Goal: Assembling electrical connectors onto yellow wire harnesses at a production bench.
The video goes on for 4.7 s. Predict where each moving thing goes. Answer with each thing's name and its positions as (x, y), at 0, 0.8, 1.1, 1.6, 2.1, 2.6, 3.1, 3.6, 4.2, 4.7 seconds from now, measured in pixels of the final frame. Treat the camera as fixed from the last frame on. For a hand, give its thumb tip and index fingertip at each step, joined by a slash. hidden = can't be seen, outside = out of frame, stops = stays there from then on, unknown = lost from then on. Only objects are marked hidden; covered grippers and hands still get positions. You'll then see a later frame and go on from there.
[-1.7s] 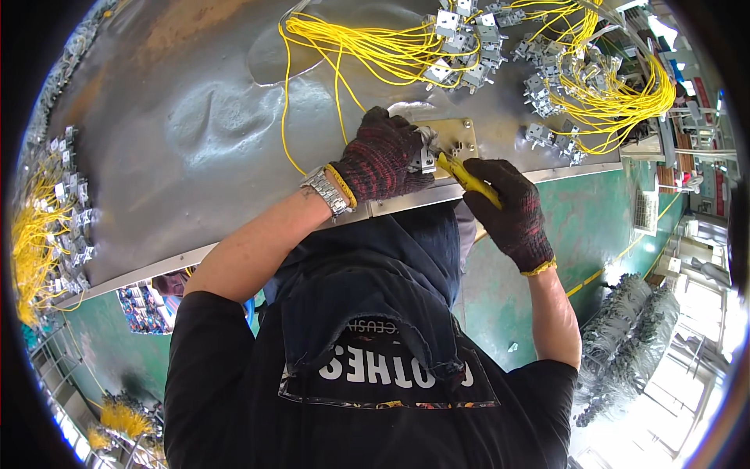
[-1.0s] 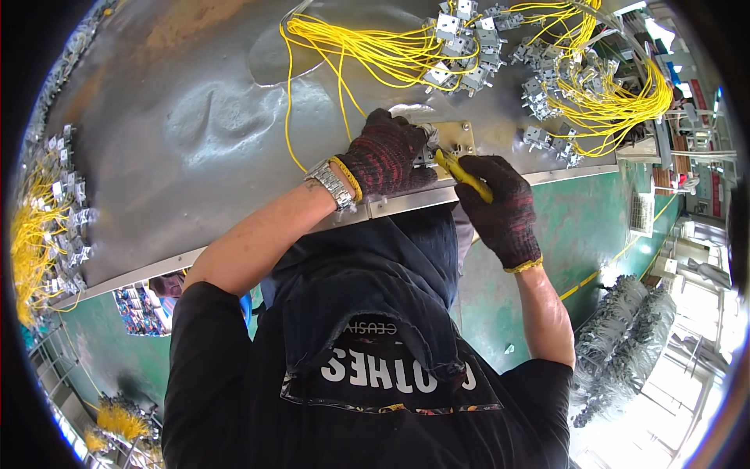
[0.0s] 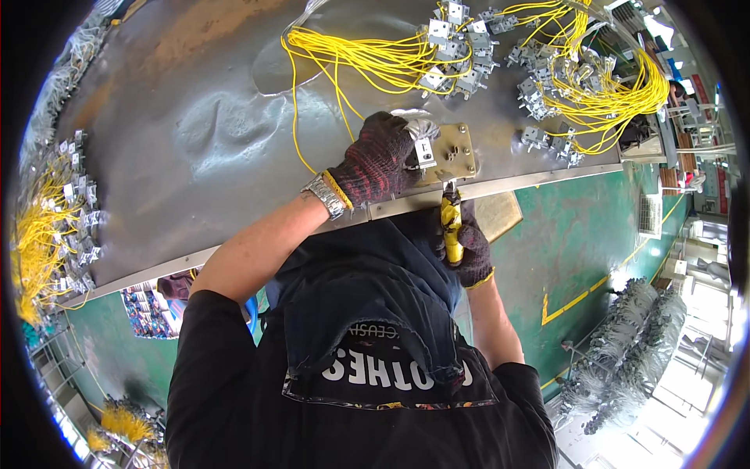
yellow-handled pliers: (451, 217) (438, 219) (442, 203) (475, 166) (482, 108) (439, 150) (404, 165) (458, 177) stops
metal connector on yellow wire: (423, 150) (424, 152) (419, 153) (408, 157) hidden hidden hidden hidden hidden hidden
metal connector on yellow wire: hidden hidden hidden hidden (457, 104) (417, 150) (394, 146) (418, 155) (413, 156) (417, 152)
left hand: (417, 169)/(431, 133) (421, 168)/(433, 124) (414, 174)/(409, 136) (411, 177)/(401, 137) (382, 192)/(369, 163) (386, 176)/(398, 141) (402, 178)/(406, 139) (422, 187)/(417, 146) (427, 186)/(420, 151) (429, 184)/(419, 153)
right hand: (460, 233)/(439, 210) (445, 232)/(430, 213) (446, 215)/(455, 198) (456, 173)/(466, 158) (458, 124)/(458, 101) (421, 163)/(433, 142) (404, 176)/(412, 154) (465, 203)/(463, 168) (465, 194)/(463, 166) (464, 188)/(463, 163)

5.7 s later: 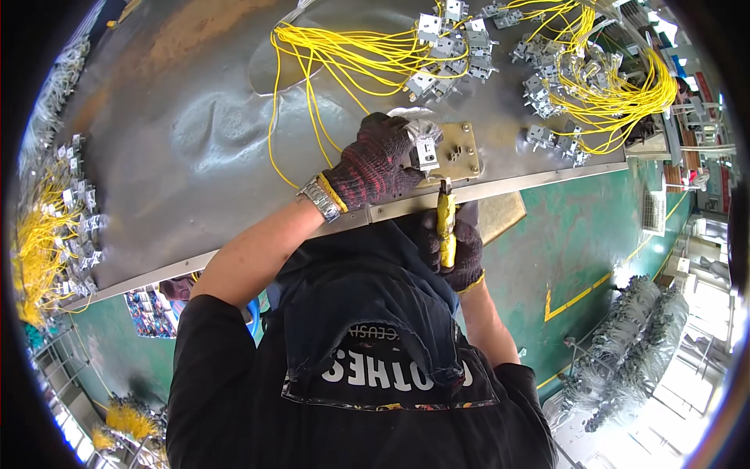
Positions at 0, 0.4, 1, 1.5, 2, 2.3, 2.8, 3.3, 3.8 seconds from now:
yellow-handled pliers: (446, 219) (441, 223) (440, 214) (441, 90) (430, 124) (445, 146) (437, 149) (430, 161) (459, 175)
metal connector on yellow wire: (425, 151) (427, 155) (426, 154) (406, 182) (384, 213) stops
metal connector on yellow wire: hidden hidden hidden (418, 112) (402, 127) (420, 143) (413, 150) (409, 148) (420, 158)
left hand: (420, 173)/(428, 133) (421, 177)/(429, 133) (409, 174)/(412, 137) (399, 193)/(368, 177) (396, 168)/(374, 144) (402, 189)/(400, 138) (400, 188)/(398, 141) (409, 184)/(407, 139) (425, 190)/(415, 144)
right hand: (462, 222)/(434, 211) (455, 230)/(433, 215) (440, 233)/(445, 209) (427, 101)/(439, 87) (404, 147)/(410, 129) (421, 161)/(434, 140) (414, 168)/(427, 144) (411, 180)/(424, 152) (470, 195)/(462, 164)

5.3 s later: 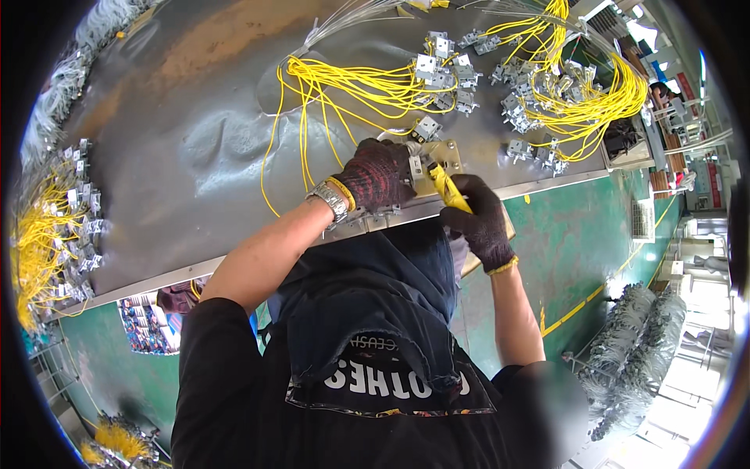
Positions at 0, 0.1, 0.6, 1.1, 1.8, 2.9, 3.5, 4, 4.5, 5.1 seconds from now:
yellow-handled pliers: (445, 188) (447, 208) (432, 221) (433, 222) (433, 218) (426, 150) (433, 170) (428, 169) (416, 180) (450, 192)
metal connector on yellow wire: (427, 128) (427, 128) (427, 128) (427, 128) (427, 128) (401, 138) (409, 169) (404, 167) (406, 158) (415, 176)
left hand: (415, 193)/(404, 167) (413, 187)/(408, 163) (408, 170)/(415, 139) (406, 173)/(414, 136) (402, 181)/(398, 151) (384, 169)/(377, 144) (393, 195)/(398, 157) (400, 194)/(397, 156) (403, 199)/(404, 163) (416, 200)/(414, 166)
right hand: (446, 214)/(450, 188) (447, 227)/(440, 202) (438, 218)/(417, 215) (444, 220)/(420, 226) (427, 237)/(433, 217) (412, 151)/(409, 143) (413, 182)/(424, 165) (408, 181)/(419, 165) (400, 188)/(413, 169) (461, 208)/(457, 180)

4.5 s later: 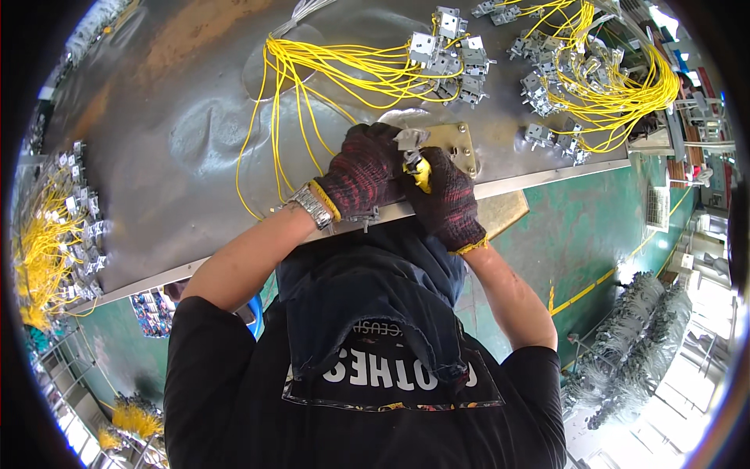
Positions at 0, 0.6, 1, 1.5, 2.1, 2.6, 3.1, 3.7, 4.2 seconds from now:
yellow-handled pliers: (418, 170) (456, 186) (451, 184) (456, 181) (449, 219) (437, 219) (441, 220) (440, 211) (483, 157)
metal connector on yellow wire: (408, 143) (418, 163) (419, 163) (422, 160) (420, 154) (417, 155) (419, 153) (423, 151) (405, 164)
left hand: (405, 187)/(406, 147) (420, 189)/(418, 151) (424, 183)/(425, 154) (427, 188)/(424, 149) (416, 179)/(425, 136) (416, 170)/(425, 130) (419, 174)/(424, 127) (414, 170)/(419, 129) (410, 199)/(399, 165)
right hand: (400, 179)/(415, 157) (468, 203)/(464, 172) (460, 199)/(460, 172) (461, 195)/(465, 171) (461, 230)/(435, 214) (449, 222)/(422, 204) (456, 214)/(428, 216) (434, 229)/(442, 204) (457, 169)/(462, 161)

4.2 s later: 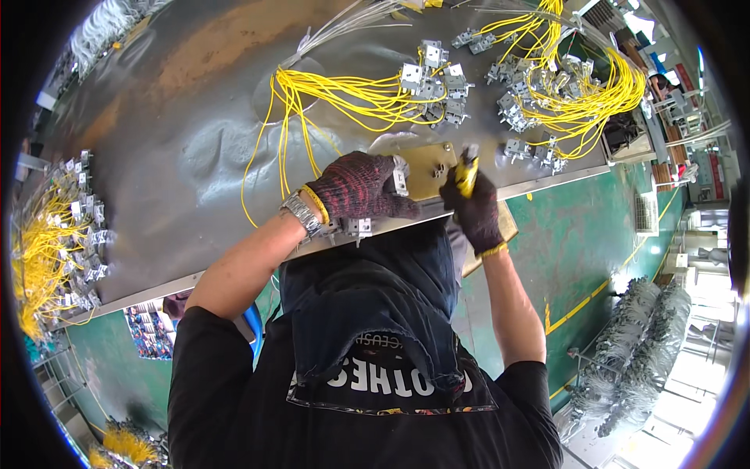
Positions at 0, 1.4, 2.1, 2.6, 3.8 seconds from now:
yellow-handled pliers: (468, 171) (440, 166) (426, 169) (418, 183) (443, 188)
left hand: (404, 212)/(393, 183) (378, 193)/(381, 169) (385, 199)/(391, 161) (403, 203)/(398, 164) (419, 200)/(407, 169)
right hand: (444, 184)/(449, 176) (419, 185)/(420, 171) (407, 185)/(414, 172) (404, 196)/(413, 175) (449, 199)/(447, 177)

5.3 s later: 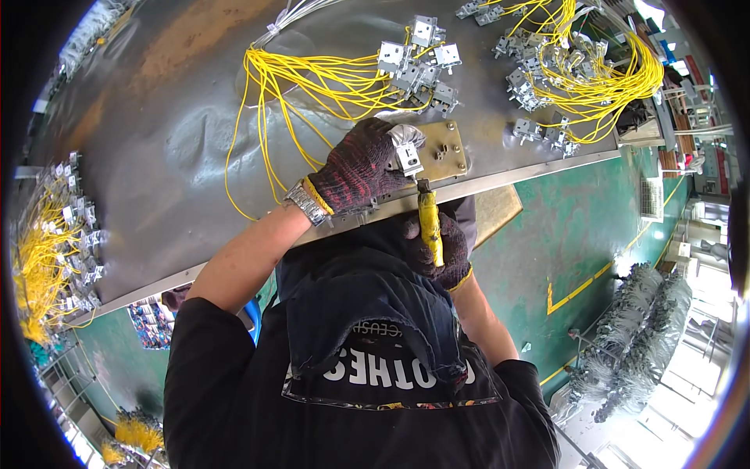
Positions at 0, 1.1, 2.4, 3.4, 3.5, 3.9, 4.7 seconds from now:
yellow-handled pliers: (429, 219) (464, 168) (424, 150) (446, 181) (446, 181) (445, 174) (448, 208)
metal connector on yellow wire: (408, 157) (399, 170) hidden hidden hidden hidden hidden
left hand: (408, 178)/(414, 136) (405, 192)/(399, 151) (381, 189)/(387, 139) (414, 183)/(405, 147) (414, 185)/(406, 150) (420, 182)/(404, 145) (407, 167)/(413, 136)
right hand: (432, 218)/(408, 226) (440, 185)/(446, 173) (407, 165)/(419, 141) (457, 196)/(455, 167) (458, 196)/(456, 167) (453, 188)/(452, 162) (460, 217)/(438, 198)

